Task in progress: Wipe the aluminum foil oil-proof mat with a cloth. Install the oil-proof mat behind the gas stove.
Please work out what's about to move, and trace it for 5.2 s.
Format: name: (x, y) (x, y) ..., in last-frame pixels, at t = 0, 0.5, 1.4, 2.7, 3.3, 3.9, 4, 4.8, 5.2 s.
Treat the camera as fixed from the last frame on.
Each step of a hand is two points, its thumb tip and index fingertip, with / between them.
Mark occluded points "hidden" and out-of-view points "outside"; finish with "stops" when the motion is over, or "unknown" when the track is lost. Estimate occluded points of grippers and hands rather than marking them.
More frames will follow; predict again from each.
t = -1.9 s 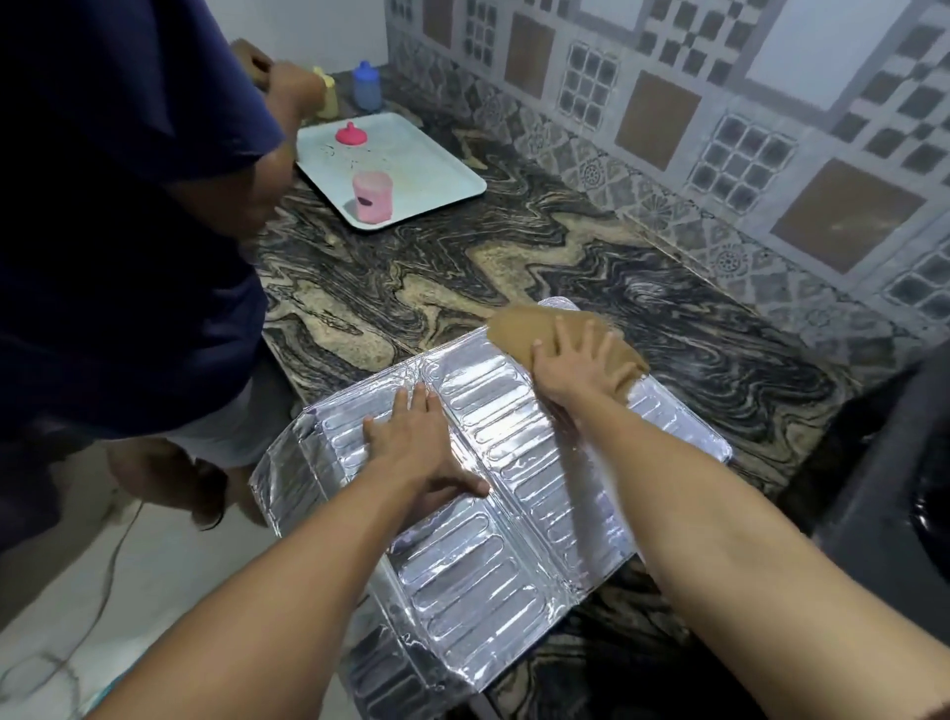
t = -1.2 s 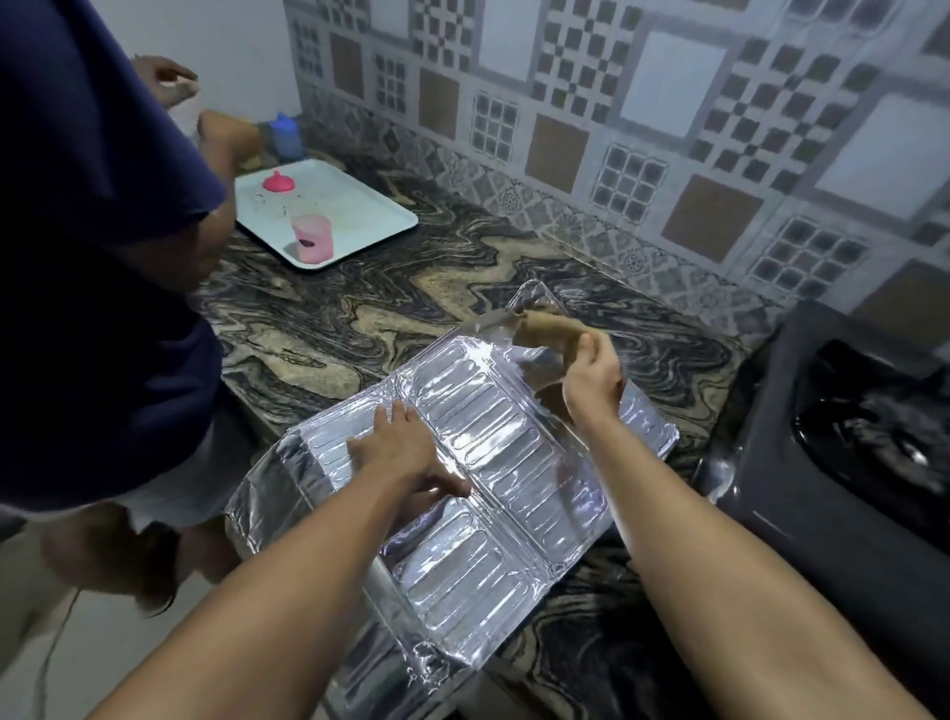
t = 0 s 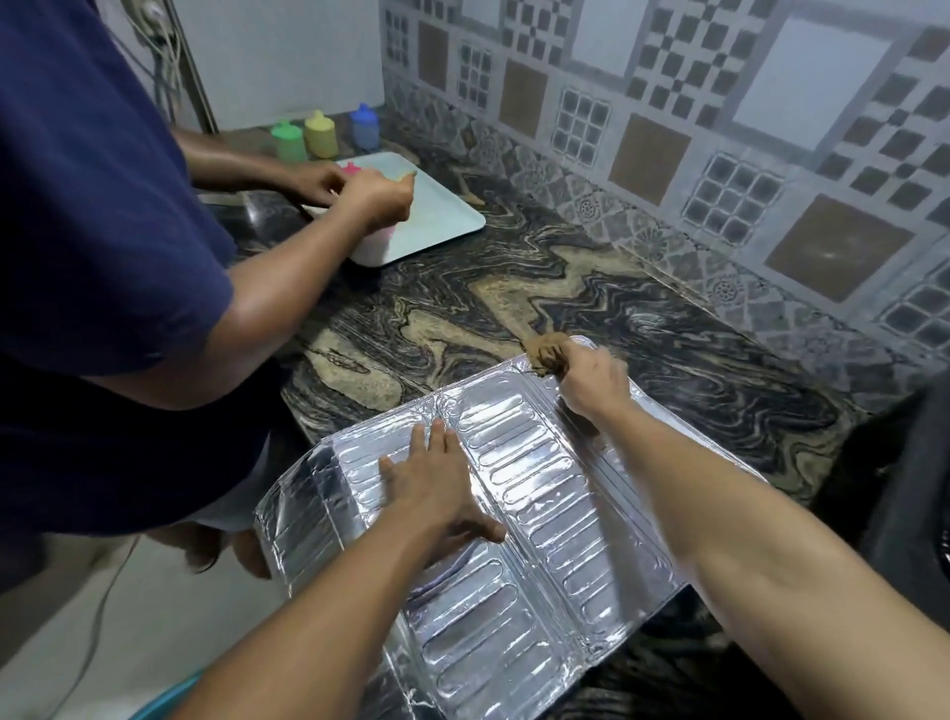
folding aluminum foil mat: (508, 542) (509, 536) (512, 537) (495, 534) (498, 527) (507, 585) (508, 597) (648, 493) (869, 505)
brown cloth: (552, 358) (599, 315) (536, 379) (621, 710) outside stops
left hand: (508, 536)/(447, 421) (506, 533)/(446, 419) (509, 534)/(444, 420) (446, 476)/(396, 436) (435, 391)/(398, 374) (435, 484)/(429, 430) (415, 502)/(420, 476) (548, 295)/(559, 319) (699, 433)/(634, 423)
right hand: (571, 366)/(557, 342) (625, 305)/(613, 281) (535, 402)/(518, 380) (661, 684)/(666, 657) (736, 355)/(720, 339) (727, 239)/(606, 158) (690, 212)/(595, 178) outside outside

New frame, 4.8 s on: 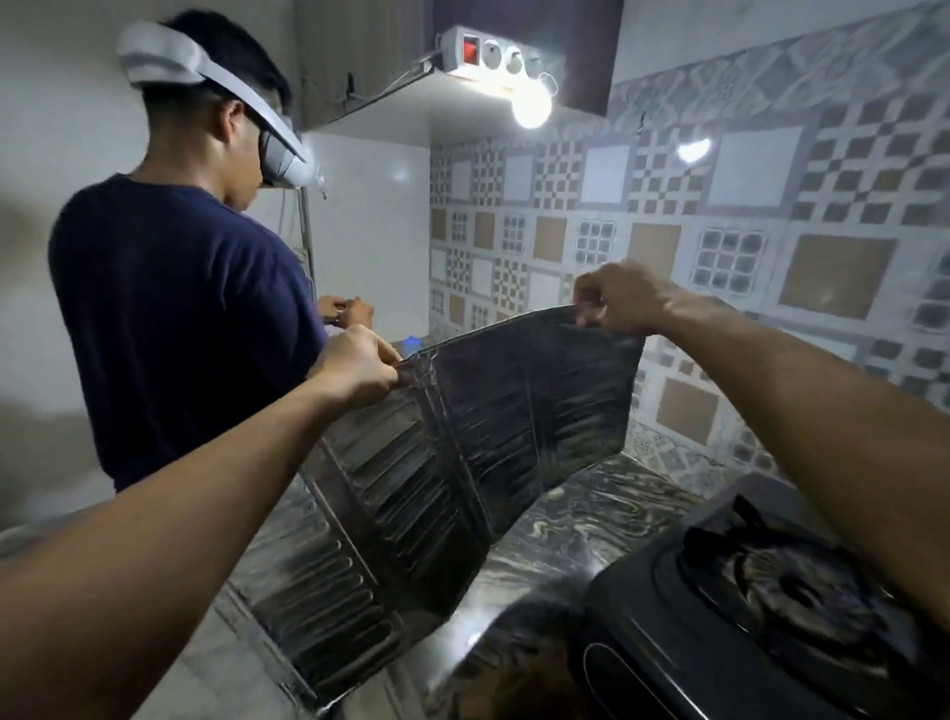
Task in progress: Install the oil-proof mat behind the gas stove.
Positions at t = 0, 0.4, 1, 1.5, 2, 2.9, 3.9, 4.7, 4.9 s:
folding aluminum foil mat: (453, 453) (506, 440) (572, 431) (686, 372) (866, 406) (907, 438) outside (932, 461) (928, 460)
left hand: (406, 375)/(405, 378) (445, 411)/(426, 407) (446, 423)/(429, 411) (577, 318)/(570, 329) (727, 345)/(730, 339) (751, 374)/(739, 369) (782, 385)/(762, 390) (775, 419)/(753, 423) (768, 404)/(753, 421)
right hand: (576, 319)/(582, 310) (727, 262)/(733, 243) (870, 274)/(873, 260) outside outside outside outside outside outside/(946, 393)

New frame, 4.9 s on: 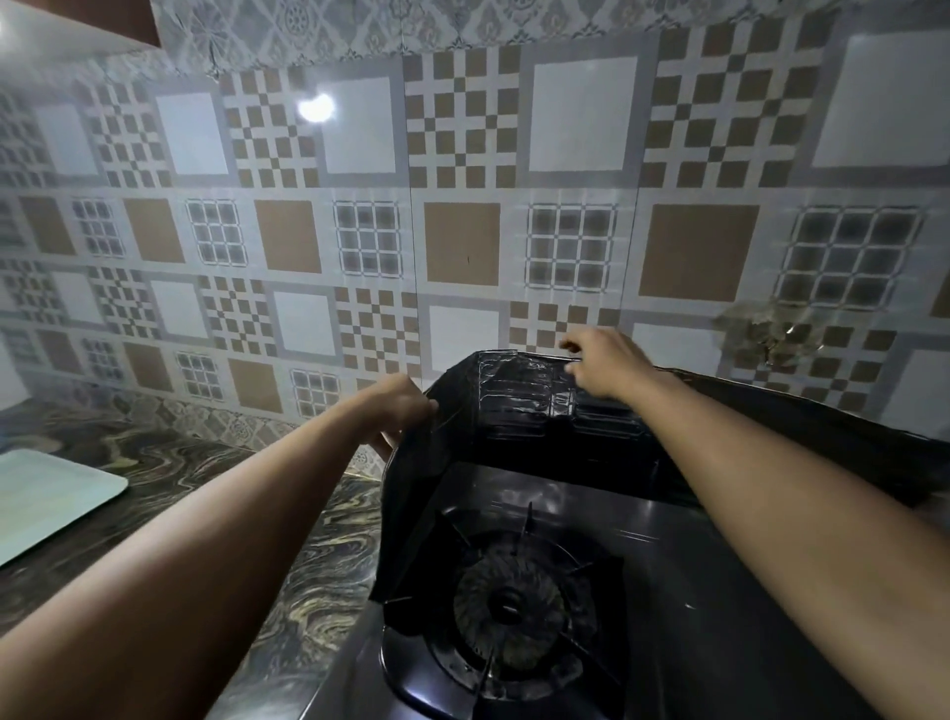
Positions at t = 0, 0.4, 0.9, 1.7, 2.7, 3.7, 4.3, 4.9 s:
folding aluminum foil mat: (564, 416) (551, 419) (569, 422) (572, 416) (565, 399) (520, 426) stops
left hand: (432, 406)/(425, 429) (425, 397)/(416, 430) (427, 402)/(424, 432) (405, 460)/(413, 471) (381, 465)/(386, 479) (391, 537)/(387, 550) (366, 555)/(360, 556) (370, 572)/(364, 577)
right hand: (571, 371)/(563, 344) (522, 360)/(519, 360) (514, 361)/(523, 360) (684, 366)/(667, 369) (441, 405)/(424, 360) (503, 354)/(477, 328) (510, 357)/(492, 348) (508, 367)/(487, 348)

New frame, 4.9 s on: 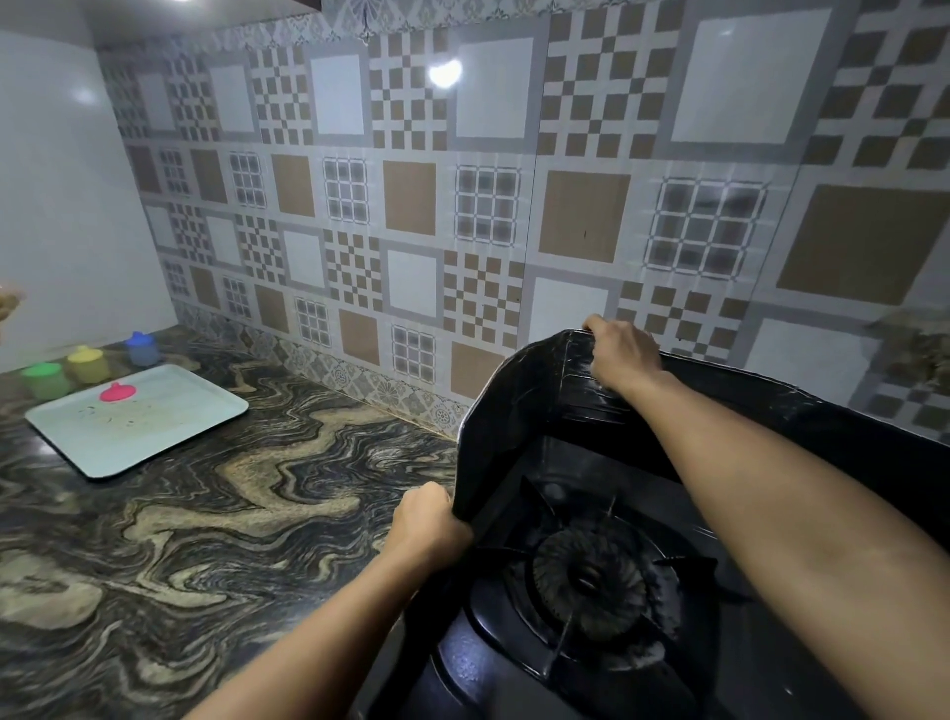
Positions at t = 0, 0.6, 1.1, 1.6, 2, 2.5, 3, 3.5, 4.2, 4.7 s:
folding aluminum foil mat: (616, 416) (640, 405) (650, 408) (645, 402) stops
left hand: (458, 519)/(451, 523) (443, 550)/(464, 544) (440, 553)/(452, 556) (343, 646)/(338, 651) outside outside (228, 712)/outside outside outside outside
right hand: (614, 348)/(593, 327) (667, 371)/(652, 326) (712, 423)/(702, 360) (511, 611)/(515, 572) outside outside outside (387, 719)/outside outside outside

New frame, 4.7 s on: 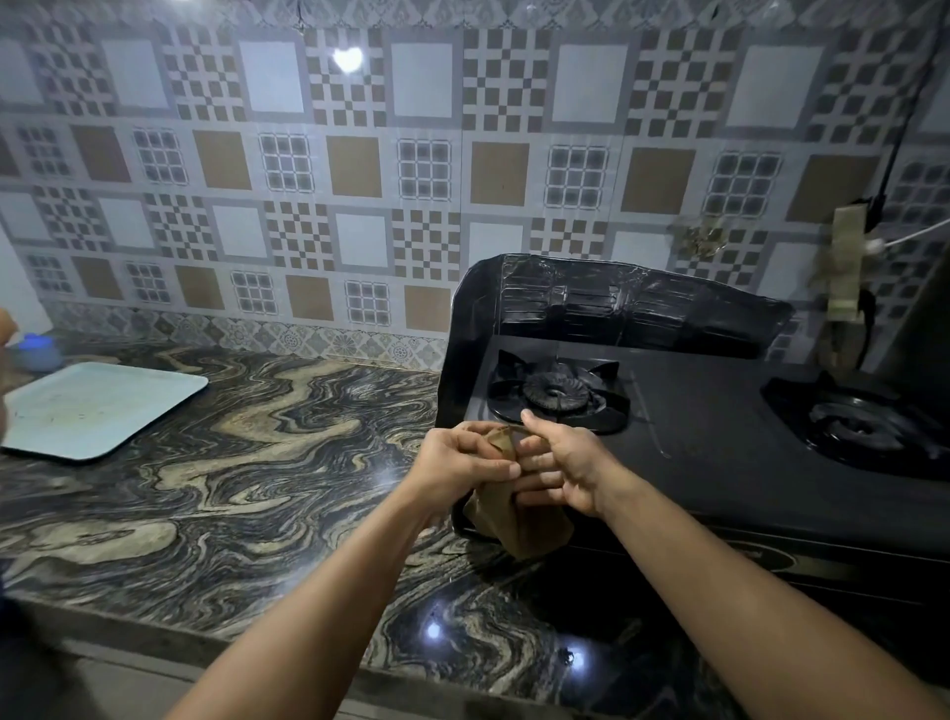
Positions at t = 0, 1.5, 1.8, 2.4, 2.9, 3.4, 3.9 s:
brown cloth: (517, 508) (579, 444) (642, 398) (715, 342) (694, 336) (679, 300) (680, 304)
left hand: (519, 472)/(503, 467) (564, 376)/(554, 368) (627, 318)/(619, 315) (702, 276)/(728, 286) (691, 280)/(705, 281) (674, 281)/(676, 262) (686, 297)/(676, 285)
right hand: (516, 415)/(516, 454) (645, 367)/(661, 371) (714, 352)/(702, 328) (811, 288)/(802, 277) (770, 282)/(737, 277) (726, 266)/(715, 252) (718, 273)/(705, 261)

